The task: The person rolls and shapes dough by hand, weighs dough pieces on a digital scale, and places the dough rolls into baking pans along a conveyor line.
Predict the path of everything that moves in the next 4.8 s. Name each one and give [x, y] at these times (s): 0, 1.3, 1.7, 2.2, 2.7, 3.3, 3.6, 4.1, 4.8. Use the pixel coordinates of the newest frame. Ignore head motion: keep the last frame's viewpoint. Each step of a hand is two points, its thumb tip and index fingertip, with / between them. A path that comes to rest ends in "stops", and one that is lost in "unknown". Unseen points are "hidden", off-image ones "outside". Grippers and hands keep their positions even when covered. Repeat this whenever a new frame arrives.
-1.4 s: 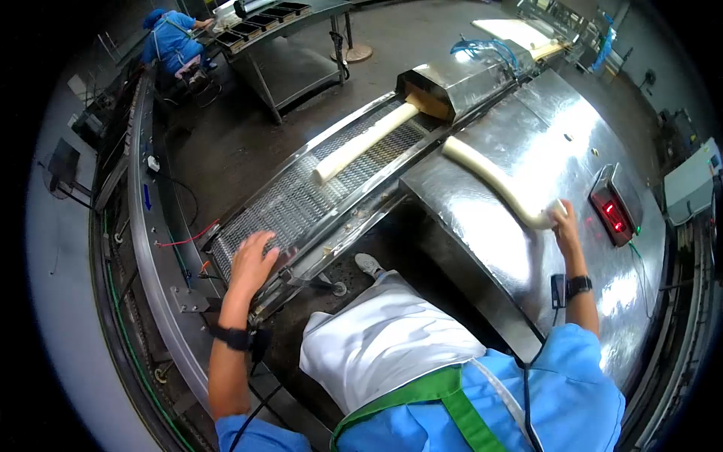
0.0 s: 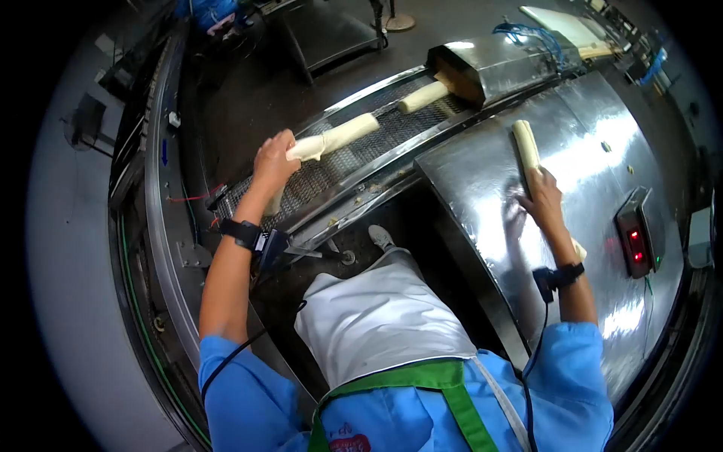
pale dough roll: [540, 186] [528, 198] [528, 198] [528, 198] [528, 198] [528, 198] [528, 198] [528, 198] [530, 172]
pale dough roll: [311, 147] [667, 208] [650, 209] [650, 209] [649, 205] [646, 133] [606, 132] stops
pale dough roll: [424, 97] [381, 120] [366, 125] [407, 27] [411, 101] [411, 173] [512, 96] [561, 189] [564, 187]
pale dough roll: hidden hidden hidden [379, 105] [379, 105] [379, 105] [379, 105] [333, 126] [201, 95]
left hand: [296, 159]/[292, 147] [349, 146]/[343, 124] [340, 132]/[340, 127] [356, 38]/[349, 13] [361, 121]/[367, 95] [383, 183]/[375, 143] [511, 127]/[515, 114] [305, 145]/[298, 134] [141, 107]/[154, 99]
right hand: [520, 198]/[532, 170] [658, 221]/[670, 212] [669, 212]/[677, 212] [674, 228]/[681, 225] [656, 207]/[652, 205] [633, 108]/[632, 99] [538, 137]/[528, 88] [564, 212]/[571, 194] [531, 216]/[540, 187]

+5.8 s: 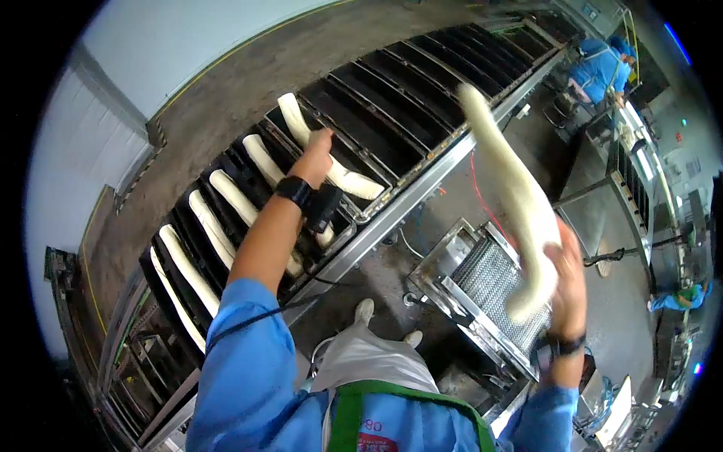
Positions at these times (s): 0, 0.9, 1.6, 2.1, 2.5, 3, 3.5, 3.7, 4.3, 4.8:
pale dough roll: [522, 203] [374, 124] [385, 126] [393, 128] stops
pale dough roll: hidden hidden outside [546, 435] [611, 215] [458, 113] [458, 113] [458, 113] [463, 114] [450, 112]
pale dough roll: [322, 156] [352, 141] [361, 141] [368, 140] stops
pale dough roll: [556, 373] [556, 373] [532, 296] [557, 285] [556, 131] [456, 118] [436, 123] [450, 124] [436, 110] [436, 110]
pale dough roll: hidden hidden [576, 361] [576, 361] [575, 338] [573, 313] [571, 293] [583, 277] [548, 85] [473, 99]
left hand: [330, 149]/[332, 135] [369, 149]/[367, 144] [516, 285]/[530, 274] [581, 292]/[578, 287] [559, 130]/[542, 114] [457, 118]/[445, 117] [431, 118]/[426, 122] [449, 111]/[440, 107] [473, 126]/[470, 117] [452, 106]/[446, 101]
right hand: [546, 250]/[536, 222] [393, 154]/[395, 144] [505, 440]/[515, 445] [549, 437]/[549, 433] [626, 231]/[624, 204] [544, 185]/[547, 169] [585, 315]/[590, 305] [600, 287]/[601, 283] [579, 95]/[570, 94] [503, 125]/[499, 116]

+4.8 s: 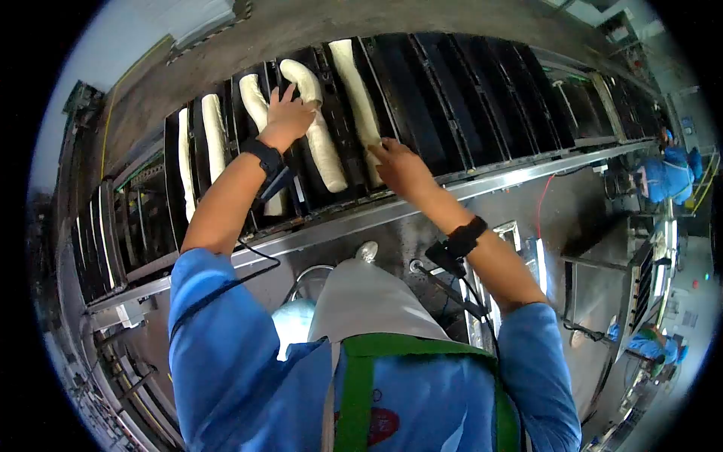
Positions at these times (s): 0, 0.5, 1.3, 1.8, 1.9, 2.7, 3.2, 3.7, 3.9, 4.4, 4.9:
pale dough roll: [315, 127] [325, 130] [330, 109] hidden hidden hidden hidden hidden hidden hidden hidden
pale dough roll: [262, 127] [276, 145] [310, 103] hidden hidden hidden hidden hidden hidden hidden hidden
pale dough roll: [360, 107] [369, 118] [386, 118] hidden hidden hidden hidden hidden hidden hidden hidden
pale dough roll: hidden hidden hidden [597, 308] [597, 308] [626, 384] [520, 430] [515, 436] [522, 436] [537, 439] [541, 431]
pale dough roll: hidden hidden hidden [619, 357] [619, 357] [619, 357] [608, 360] [608, 374] [589, 408] [528, 429] [525, 428]
pale dough roll: hidden hidden hidden hidden hidden hidden hidden hidden [609, 421] [609, 421] [605, 394]
left hand: [313, 118]/[314, 108] [281, 161]/[274, 147] [370, 93]/[366, 77] [394, 51]/[394, 57] [445, 48]/[443, 49] [621, 302]/[620, 301] [596, 342]/[604, 344] [606, 365]/[602, 363] [586, 405]/[582, 404] [576, 385]/[576, 384] [589, 364]/[595, 361]
right hand: [375, 162]/[369, 146] [391, 196]/[390, 191] [515, 159]/[514, 144] [592, 239]/[598, 228] [595, 265]/[603, 254] [629, 388]/[630, 387] outside/[508, 451] [495, 451]/outside [509, 443]/[510, 443] [534, 425]/[532, 434] [540, 421]/[540, 427]

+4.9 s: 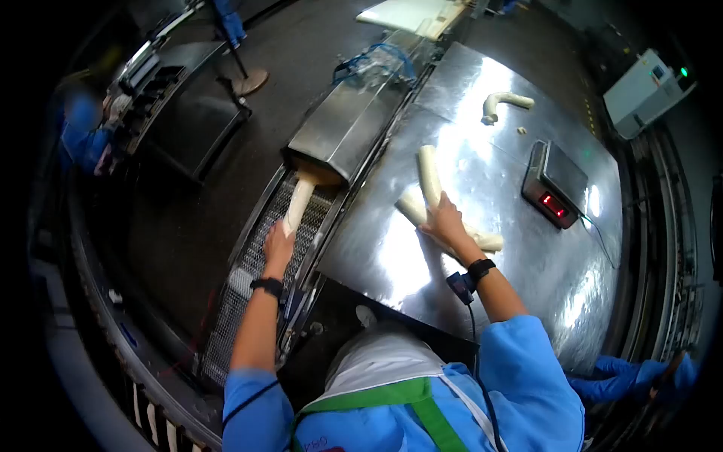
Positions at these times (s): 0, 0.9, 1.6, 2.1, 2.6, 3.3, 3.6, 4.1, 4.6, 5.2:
pale dough roll: [297, 207] [331, 249] [596, 165] [567, 166] [567, 166] [555, 166] [515, 158] [138, 369] [117, 419] outside
pale dough roll: hidden hidden [338, 193] [317, 206] [294, 221] [263, 254] [242, 302] [154, 449] [156, 434] outside
left hand: [294, 236]/[282, 223] [310, 268]/[313, 235] [392, 237]/[393, 229] [295, 233]/[291, 219] [266, 238]/[253, 224] [270, 272]/[257, 262] [247, 291]/[252, 283] [147, 418]/[148, 404] [151, 411]/[154, 408] [161, 352]/[156, 344]
right hand: [422, 229]/[428, 207] [361, 260]/[340, 239] [583, 190]/[591, 178] [581, 180]/[593, 170] [586, 170]/[595, 165] [566, 171]/[555, 167] [547, 179]/[526, 166] [141, 334]/[149, 295] [115, 405]/[113, 395] [227, 326]/[214, 314]

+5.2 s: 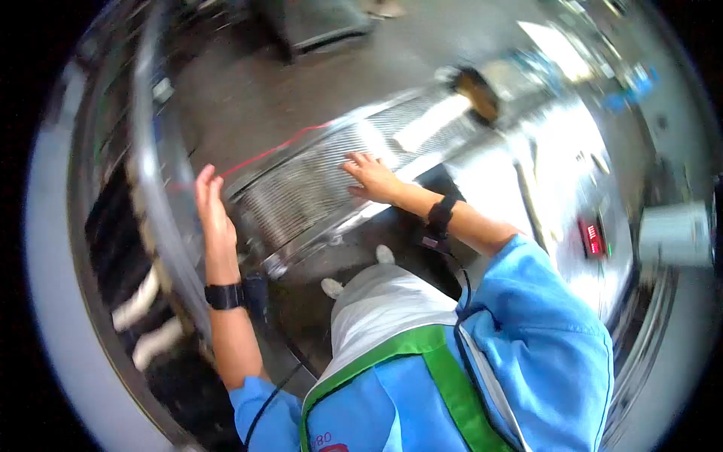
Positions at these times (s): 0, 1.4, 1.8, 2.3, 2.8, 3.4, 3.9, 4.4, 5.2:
pale dough roll: [538, 186] [482, 108] [85, 204] [137, 285] [146, 308] [162, 331] hidden hidden hidden
pale dough roll: [520, 203] [511, 124] [71, 273] [153, 322] [155, 342] [191, 367] hidden hidden hidden
pale dough roll: [432, 123] [238, 212] [125, 367] [168, 353] [179, 369] hidden hidden hidden hidden
pale dough roll: hidden hidden hidden hidden [346, 79] [346, 79] [364, 74] [491, 144] [622, 165]
pale dough roll: hidden hidden hidden hidden hidden hidden hidden [432, 72] [406, 79]
left hand: [220, 183]/[213, 170] [219, 200]/[236, 181] [126, 361]/[126, 349] [172, 336]/[171, 342] [193, 322]/[191, 320] [169, 308]/[173, 312] [270, 144]/[266, 145] [394, 119]/[395, 111] [379, 96]/[389, 73]
right hand: [353, 190]/[343, 168] [512, 98]/[495, 98] [82, 227]/[86, 209] [155, 272]/[145, 267] [179, 287]/[170, 292] [230, 182]/[222, 178] [309, 109]/[303, 93] [521, 171]/[522, 166] [623, 178]/[629, 167]

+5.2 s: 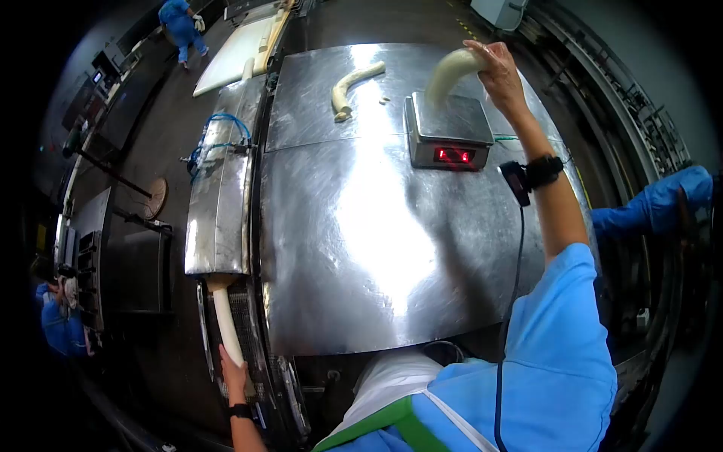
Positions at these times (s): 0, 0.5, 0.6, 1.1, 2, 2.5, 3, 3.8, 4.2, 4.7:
pale dough roll: [455, 66] [443, 123] [439, 122] [430, 116] [390, 197] [367, 246] stops
pale dough roll: [228, 333] [225, 365] [215, 366] [137, 363] [339, 226] [445, 103] [440, 110] [432, 121] [378, 133] [314, 255]
pale dough roll: hidden hidden hidden [236, 287] [236, 287] [227, 335] [232, 362] [198, 449] outside [224, 416]
left hand: [244, 364]/[219, 344] [224, 390]/[224, 379] [209, 392]/[212, 383] [151, 413]/[140, 392] [336, 254]/[321, 222] [245, 370]/[225, 360] [244, 395]/[238, 390] outside outside outside/[232, 441]
right hand: [478, 76]/[466, 54] [443, 136]/[444, 117] [445, 124]/[452, 105] [438, 130]/[437, 107] [339, 270]/[319, 239] [442, 122]/[445, 104] [457, 94]/[468, 84] [404, 142]/[393, 144] [341, 156]/[335, 150] [338, 267]/[321, 235]

